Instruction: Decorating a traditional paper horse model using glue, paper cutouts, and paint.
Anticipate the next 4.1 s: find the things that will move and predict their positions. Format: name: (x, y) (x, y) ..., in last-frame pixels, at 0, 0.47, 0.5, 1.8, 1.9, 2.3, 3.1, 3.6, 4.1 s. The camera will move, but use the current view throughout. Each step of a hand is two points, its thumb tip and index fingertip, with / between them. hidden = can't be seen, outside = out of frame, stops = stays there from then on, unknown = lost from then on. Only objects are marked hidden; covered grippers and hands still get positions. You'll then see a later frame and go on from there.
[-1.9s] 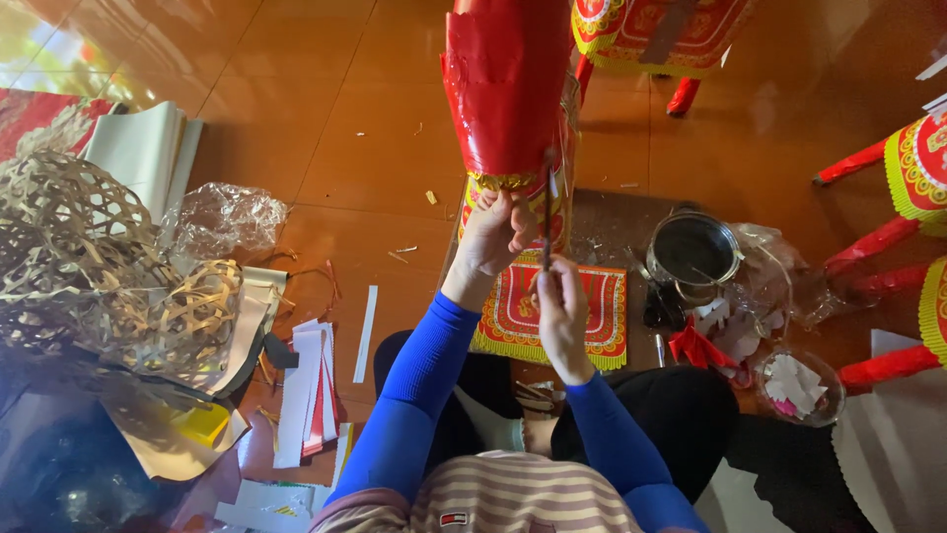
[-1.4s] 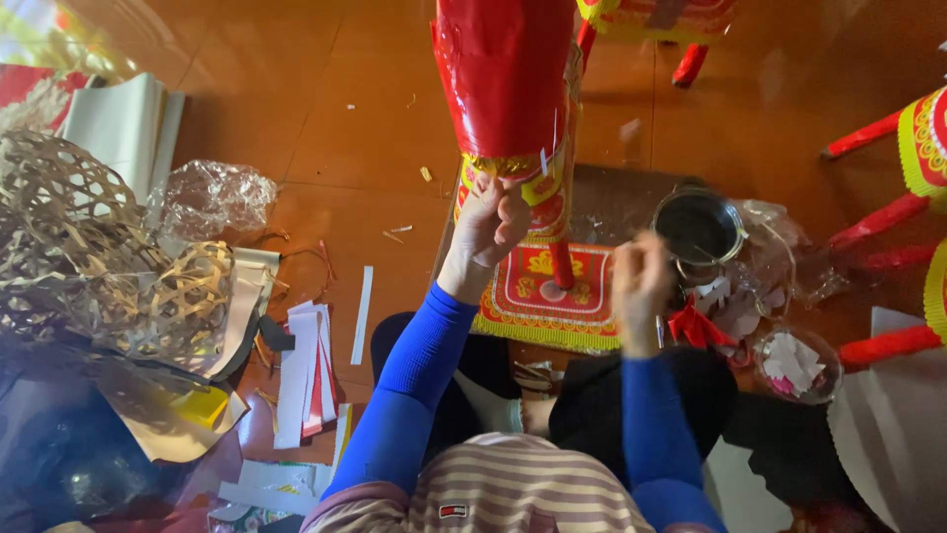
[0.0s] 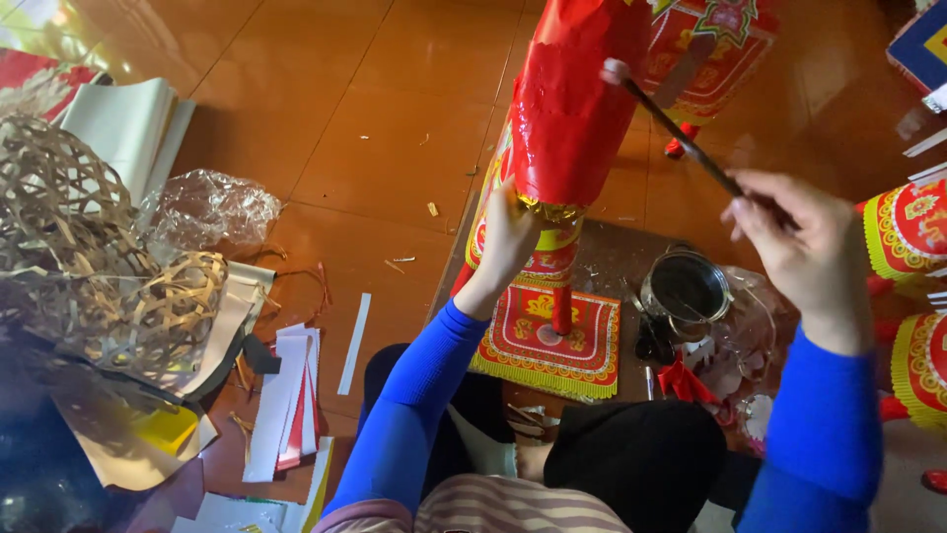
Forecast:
thin dark glue brush: (692, 145) (671, 164) (673, 179) (647, 239) (700, 210) (667, 312) (585, 182) (588, 184) (651, 316)
left hand: (541, 200)/(557, 181) (548, 192)/(551, 195) (546, 192)/(554, 190) (548, 190)/(561, 189) (545, 194)/(557, 183) (546, 199)/(558, 188) (536, 180)/(552, 177) (535, 182)/(549, 180) (528, 193)/(544, 190)
right hand: (739, 203)/(730, 182) (751, 168)/(760, 162) (759, 163)/(768, 157) (685, 255)/(681, 249) (703, 265)/(693, 262) (664, 321)/(665, 312) (594, 238)/(585, 220) (600, 238)/(601, 220) (649, 329)/(650, 320)

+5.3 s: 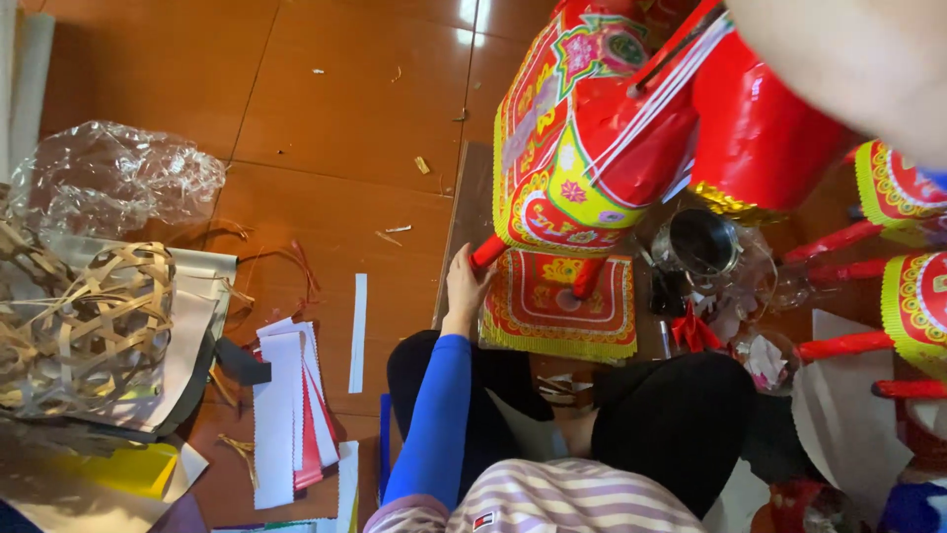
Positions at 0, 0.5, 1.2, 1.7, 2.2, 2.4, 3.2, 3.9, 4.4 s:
long blue paper strip: (385, 441) (385, 441) (385, 441) (385, 441) (385, 441) (385, 441) (387, 454) (389, 464) (455, 325)
left hand: (499, 270)/(468, 239) (491, 262)/(470, 245) (467, 285)/(458, 272) (424, 300)/(425, 295) (250, 456)/(255, 454) (266, 494)/(248, 499) (373, 416)/(365, 404) (383, 417)/(380, 410) (456, 338)/(448, 321)

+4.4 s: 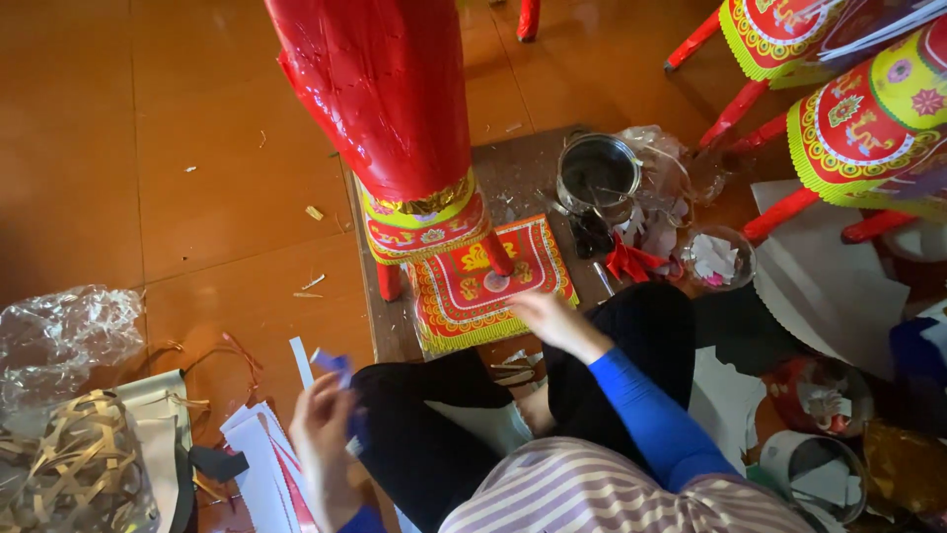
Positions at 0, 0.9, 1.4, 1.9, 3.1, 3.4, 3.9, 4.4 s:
long blue paper strip: (340, 385) (471, 367) (492, 308) (452, 219) (426, 182) (414, 182) (400, 201) (394, 211)
left hand: (354, 393)/(343, 380) (412, 402)/(422, 388) (380, 388)/(384, 369) (151, 314)/(149, 318) (197, 202)/(201, 200) (288, 135)/(288, 136) (340, 100)/(336, 103) (344, 107)/(344, 106)
right hand: (520, 309)/(511, 299) (528, 350)/(525, 350) (604, 247)/(601, 241) (716, 128)/(738, 133) (636, 90)/(654, 92) (512, 86)/(517, 79) (436, 69)/(439, 74) (411, 76)/(423, 77)

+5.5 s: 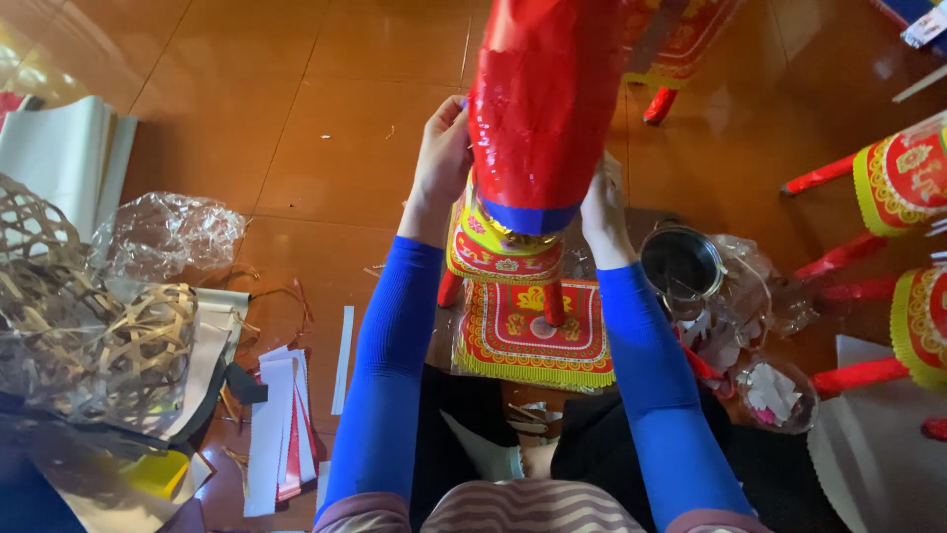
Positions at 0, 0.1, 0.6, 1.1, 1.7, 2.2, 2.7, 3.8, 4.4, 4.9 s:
long blue paper strip: (530, 221) (530, 222) (537, 217) (534, 214) (546, 215) (536, 204) (548, 216) hidden (560, 199) (560, 199)
white fringed paper strip: (343, 360) (343, 360) (343, 360) (343, 360) (343, 360) (343, 360) (343, 360) (345, 368) (356, 356) (526, 352)
left hand: (483, 104)/(477, 116) (489, 101)/(485, 112) (507, 108)/(503, 116) (473, 123)/(487, 108) (492, 118)/(521, 106) (480, 183)/(481, 162) (483, 216)/(494, 211) (359, 318)/(351, 315) (374, 301)/(363, 301) (525, 364)/(522, 338)
right hand: (592, 145)/(571, 159) (586, 152)/(579, 167) (582, 144)/(574, 150) (585, 143)/(579, 136) (596, 133)/(595, 115) (567, 188)/(573, 162) (580, 213)/(576, 212) (670, 365)/(667, 359) (658, 360)/(661, 356) (518, 356)/(523, 348)

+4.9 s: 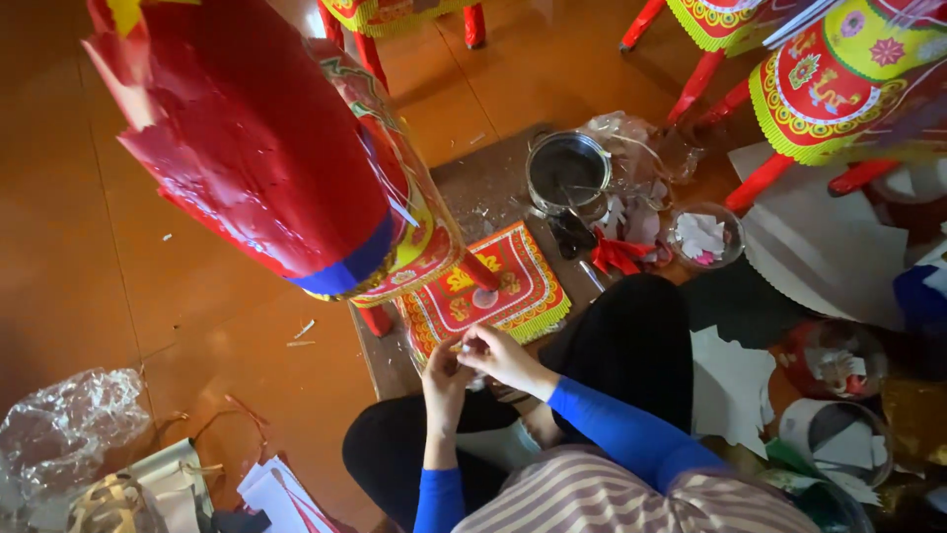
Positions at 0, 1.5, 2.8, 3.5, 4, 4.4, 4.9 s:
white fringed paper strip: (460, 352) (458, 368) (471, 300) (461, 317) (461, 312) (438, 311) (240, 247)
white fringed paper strip: hidden (554, 212) (488, 272) (471, 302) (467, 299) (460, 297) (431, 274)
left hand: (470, 358)/(455, 336) (423, 353)/(422, 354) (474, 308)/(464, 278) (470, 320)/(466, 297) (462, 316)/(460, 296) (444, 311)/(439, 293) (263, 267)/(234, 255)
right hand: (459, 357)/(460, 345) (546, 193)/(544, 188) (489, 262)/(476, 262) (477, 307)/(456, 308) (475, 300)/(451, 305) (470, 294)/(449, 300) (396, 200)/(380, 174)

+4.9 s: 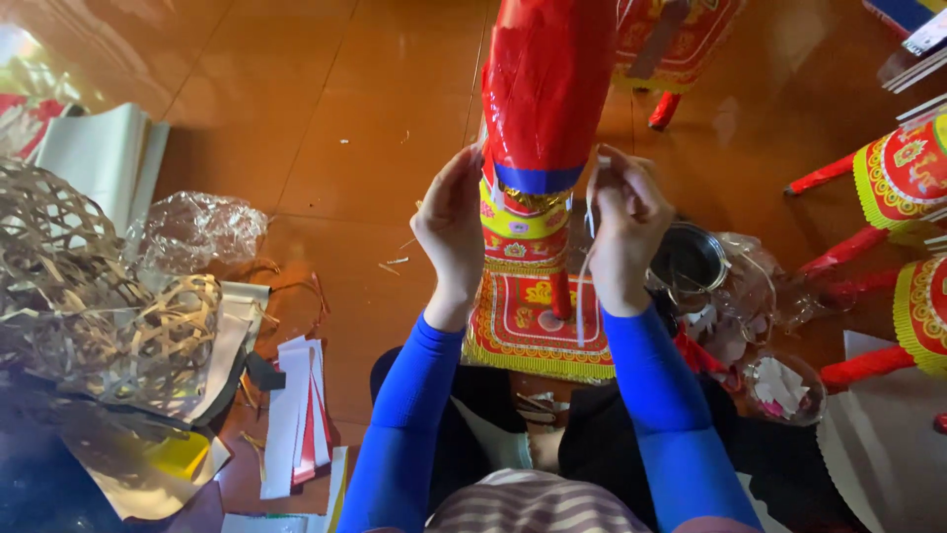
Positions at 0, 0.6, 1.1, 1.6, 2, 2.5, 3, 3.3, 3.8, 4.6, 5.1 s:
white fringed paper strip: (482, 148) (479, 212) hidden hidden hidden hidden (480, 241) (492, 260) stops
white fringed paper strip: (587, 244) (577, 183) (575, 205) (574, 209) (575, 202) (580, 186) (544, 213) (556, 204) stops
left hand: (481, 172)/(473, 152) (481, 183)/(482, 145) (471, 190)/(478, 153) (476, 191)/(480, 150) (479, 189)/(486, 148) (501, 203)/(457, 157) (517, 285)/(500, 240) (427, 244)/(426, 241) (608, 129)/(563, 94) (549, 392)/(550, 389) (551, 398)/(550, 397)
right hand: (596, 178)/(600, 153) (577, 178)/(592, 143) (608, 174)/(598, 161) (601, 181)/(581, 164) (587, 183)/(575, 161) (601, 198)/(601, 177) (533, 272)/(548, 271) (577, 318)/(574, 313) (596, 312)/(589, 306) (668, 342)/(665, 338) (808, 412)/(796, 419)

